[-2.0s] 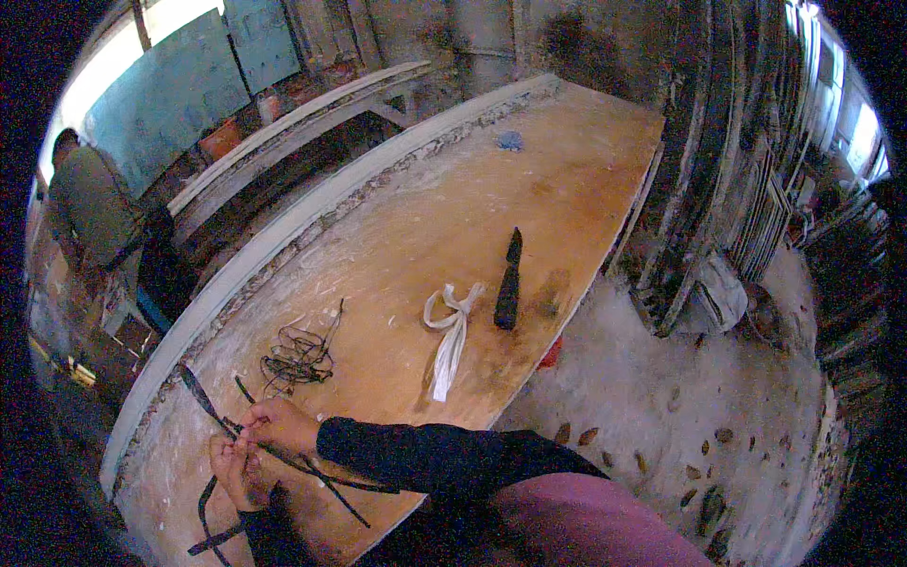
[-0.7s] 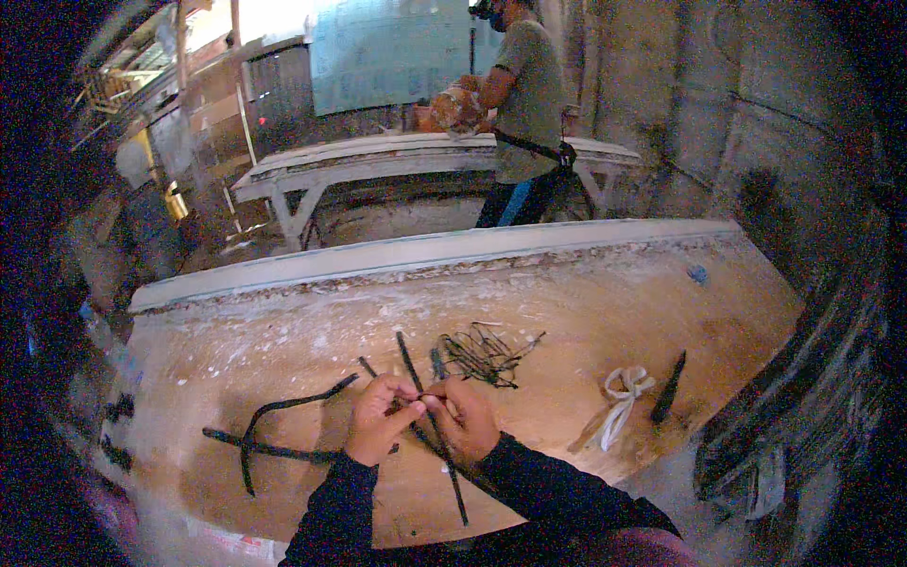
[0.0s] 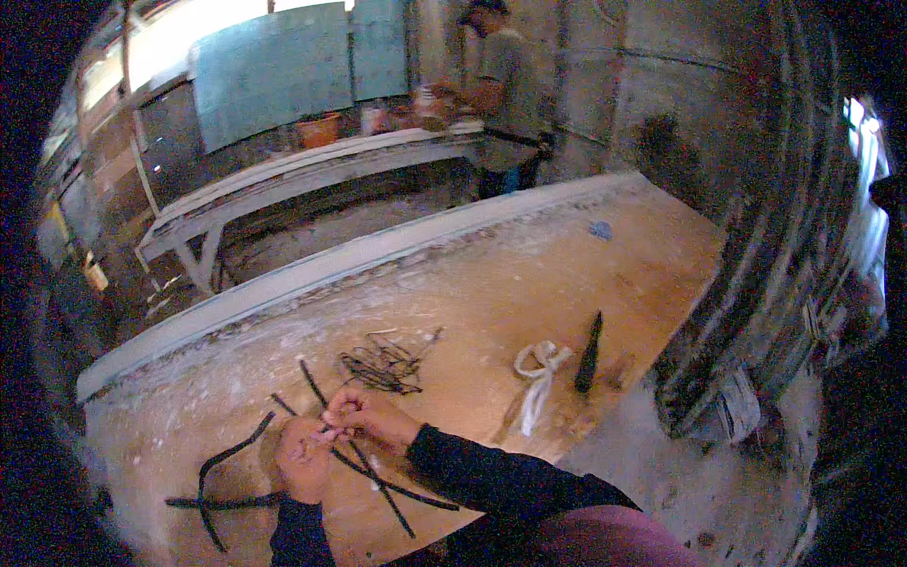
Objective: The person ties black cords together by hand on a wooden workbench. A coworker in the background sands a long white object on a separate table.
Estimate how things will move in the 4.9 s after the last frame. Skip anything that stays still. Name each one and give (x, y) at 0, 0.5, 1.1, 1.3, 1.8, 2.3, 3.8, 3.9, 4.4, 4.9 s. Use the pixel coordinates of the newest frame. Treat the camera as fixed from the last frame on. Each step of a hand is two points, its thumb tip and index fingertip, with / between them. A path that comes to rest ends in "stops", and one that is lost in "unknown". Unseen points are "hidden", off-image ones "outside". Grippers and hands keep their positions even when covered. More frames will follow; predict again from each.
left hand: (330, 437)/(320, 437) (326, 421)/(319, 412) (334, 425)/(329, 417) (334, 426)/(331, 419) (318, 422)/(317, 418) (323, 426)/(317, 418) (334, 430)/(332, 420) (335, 430)/(334, 420) (339, 430)/(336, 426) (330, 426)/(323, 417)
right hand: (326, 417)/(333, 418) (343, 417)/(341, 410) (347, 424)/(348, 421) (342, 422)/(342, 419) (333, 423)/(327, 417) (327, 428)/(320, 423) (336, 431)/(329, 429) stops

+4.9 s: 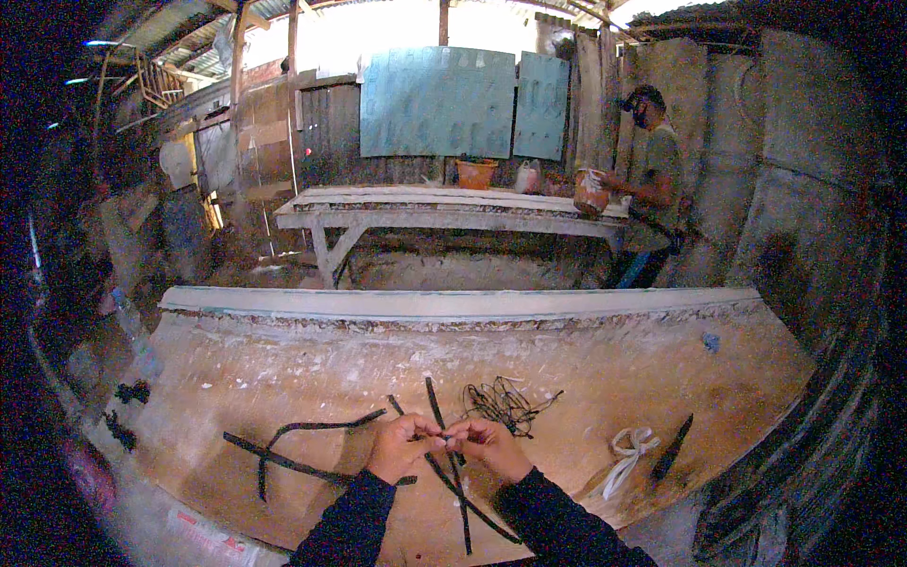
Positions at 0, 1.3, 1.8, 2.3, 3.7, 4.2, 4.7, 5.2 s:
thin black cord: (442, 437) (441, 438) (445, 434) (444, 435) (445, 441) (440, 443) (444, 461) (438, 433)
left hand: (443, 438)/(440, 429) (424, 428)/(425, 427) (427, 425)/(431, 412) (433, 435)/(437, 429) (438, 442)/(435, 446) (438, 443)/(435, 448) (431, 458)/(434, 461) (441, 434)/(448, 428)
right hand: (451, 443)/(446, 437) (450, 447)/(456, 434) (450, 444)/(459, 432) (450, 443)/(449, 432) (450, 448)/(442, 439) (446, 451)/(445, 443) (459, 463)/(455, 457) (457, 431)/(453, 429)

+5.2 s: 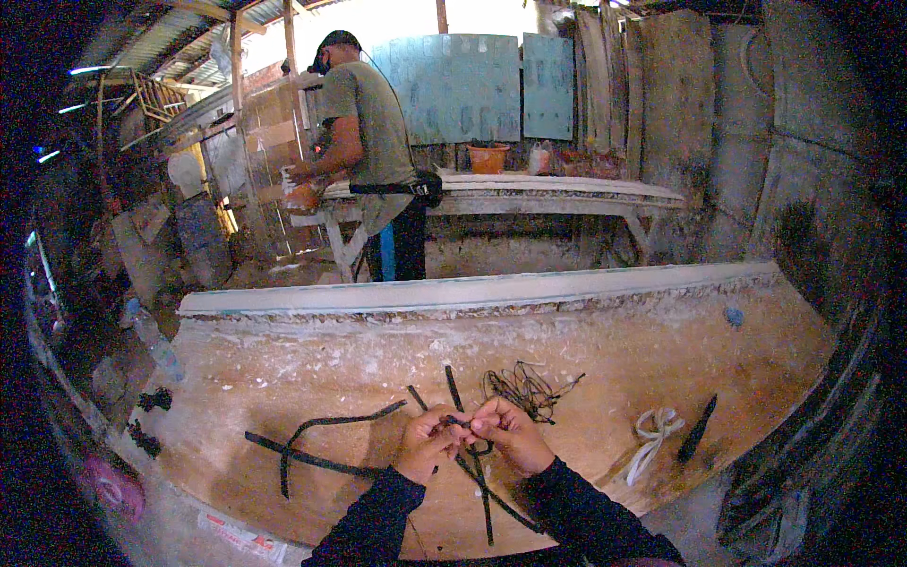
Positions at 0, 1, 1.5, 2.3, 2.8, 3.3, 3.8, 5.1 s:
thin black cord: (458, 422) (464, 427) (468, 414) (447, 413) (488, 428) (466, 408) (449, 419) (449, 430)
left hand: (461, 423)/(467, 417) (479, 435)/(478, 409) (459, 426)/(463, 402) (422, 406)/(424, 403) (476, 447)/(474, 443) (444, 413)/(435, 412) (432, 413)/(428, 408) (437, 417)/(432, 411)
right hand: (476, 420)/(473, 418) (474, 418)/(468, 417) (493, 398)/(477, 398) (481, 426)/(471, 416) (501, 408)/(505, 393) (492, 415)/(488, 406) (475, 442)/(472, 434) (474, 453)/(475, 447)

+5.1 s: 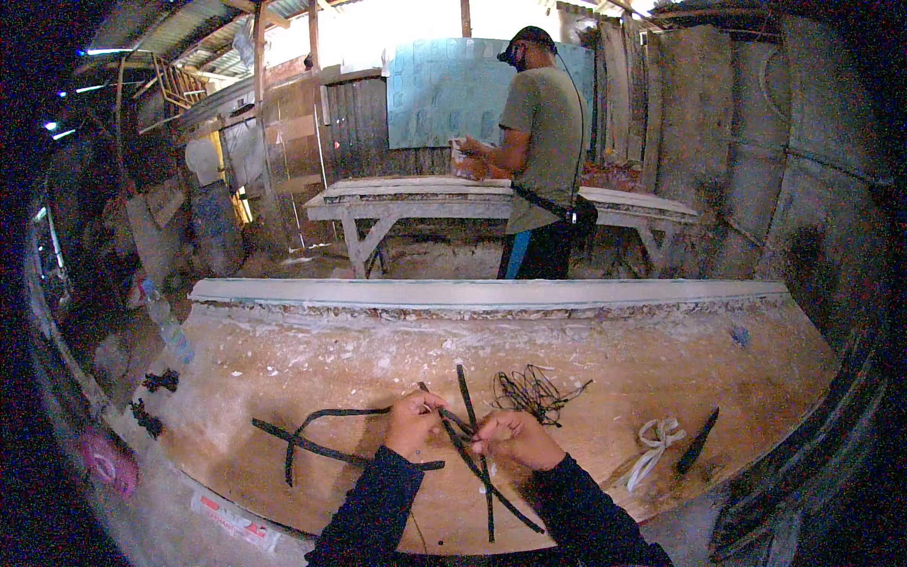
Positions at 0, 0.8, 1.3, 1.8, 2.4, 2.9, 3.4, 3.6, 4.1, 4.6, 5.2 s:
thin black cord: (458, 424) (486, 409) (450, 421) (507, 420) (448, 417) (462, 414) (508, 421) (499, 416) (447, 426) (450, 424) (485, 413)
left hand: (446, 411)/(442, 404) (469, 417)/(458, 419) (439, 402)/(437, 399) (500, 452)/(492, 448) (431, 395)/(429, 393) (449, 407)/(448, 402) (499, 461)/(496, 459) (486, 439)/(479, 439) (441, 397)/(429, 400) (449, 405)/(446, 401) (480, 428)/(479, 427)
right hand: (481, 447)/(482, 442) (508, 401)/(509, 398) (468, 451)/(463, 443) (513, 395)/(517, 388) (473, 437)/(469, 429) (480, 430)/(485, 425) (513, 402)/(513, 389) (514, 397)/(511, 389) (455, 463)/(443, 451) (458, 461)/(457, 452) (502, 409)/(511, 409)

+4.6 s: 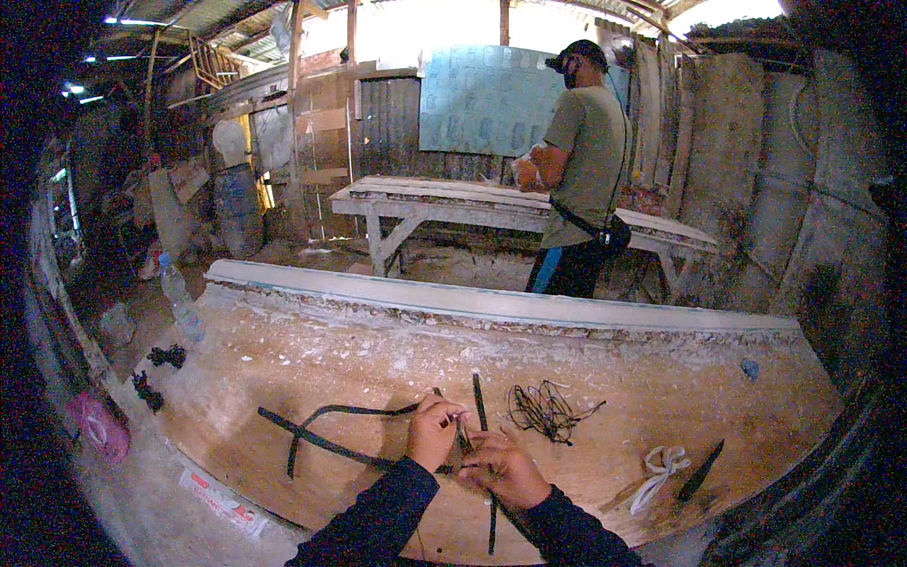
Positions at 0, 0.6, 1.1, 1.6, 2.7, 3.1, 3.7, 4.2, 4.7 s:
thin black cord: (462, 437) (498, 429) (526, 439) (496, 419) (457, 431) (553, 408) hidden hidden hidden
flat black cord strip: (473, 465) (473, 465) (473, 465) (473, 465) (473, 465) (473, 465) (485, 438) (482, 412) (486, 391)
left hand: (462, 417)/(459, 413) (493, 443)/(491, 442) (513, 478)/(512, 475) (473, 422)/(474, 422) (435, 396)/(438, 402) (452, 419)/(459, 404) (455, 423)/(459, 418) (423, 392)/(425, 390) (414, 393)/(425, 377)
right hand: (466, 474)/(466, 465) (515, 426)/(524, 427) (544, 423)/(541, 409) (516, 419)/(519, 418) (477, 451)/(479, 460) (542, 409)/(543, 403) (494, 443)/(492, 432) (513, 428)/(512, 442) (580, 396)/(569, 404)

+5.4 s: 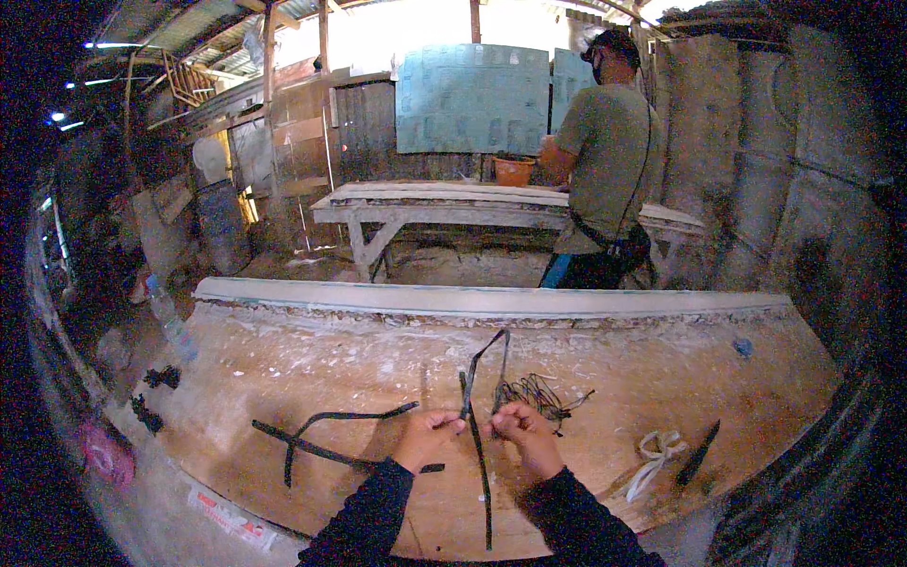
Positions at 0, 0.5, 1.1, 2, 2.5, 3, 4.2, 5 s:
thin black cord: hidden hidden hidden (548, 398) (468, 437) (470, 436) (475, 430) (480, 430)
flat black cord strip: (505, 332) (518, 345) (512, 346) (432, 317) (459, 329) (443, 341) (441, 372) (515, 354)
left hand: (463, 424)/(462, 423) (477, 436)/(484, 428) (479, 434)/(479, 432) (429, 403)/(432, 403) (450, 411)/(454, 409) (461, 423)/(463, 421) (468, 424)/(461, 423) (472, 428)/(470, 425)
right hand: (498, 418)/(501, 413) (484, 428)/(490, 428) (487, 425)/(491, 429) (562, 385)/(556, 393) (475, 452)/(470, 436) (482, 442)/(479, 432) (480, 432)/(480, 432) (489, 438)/(491, 433)

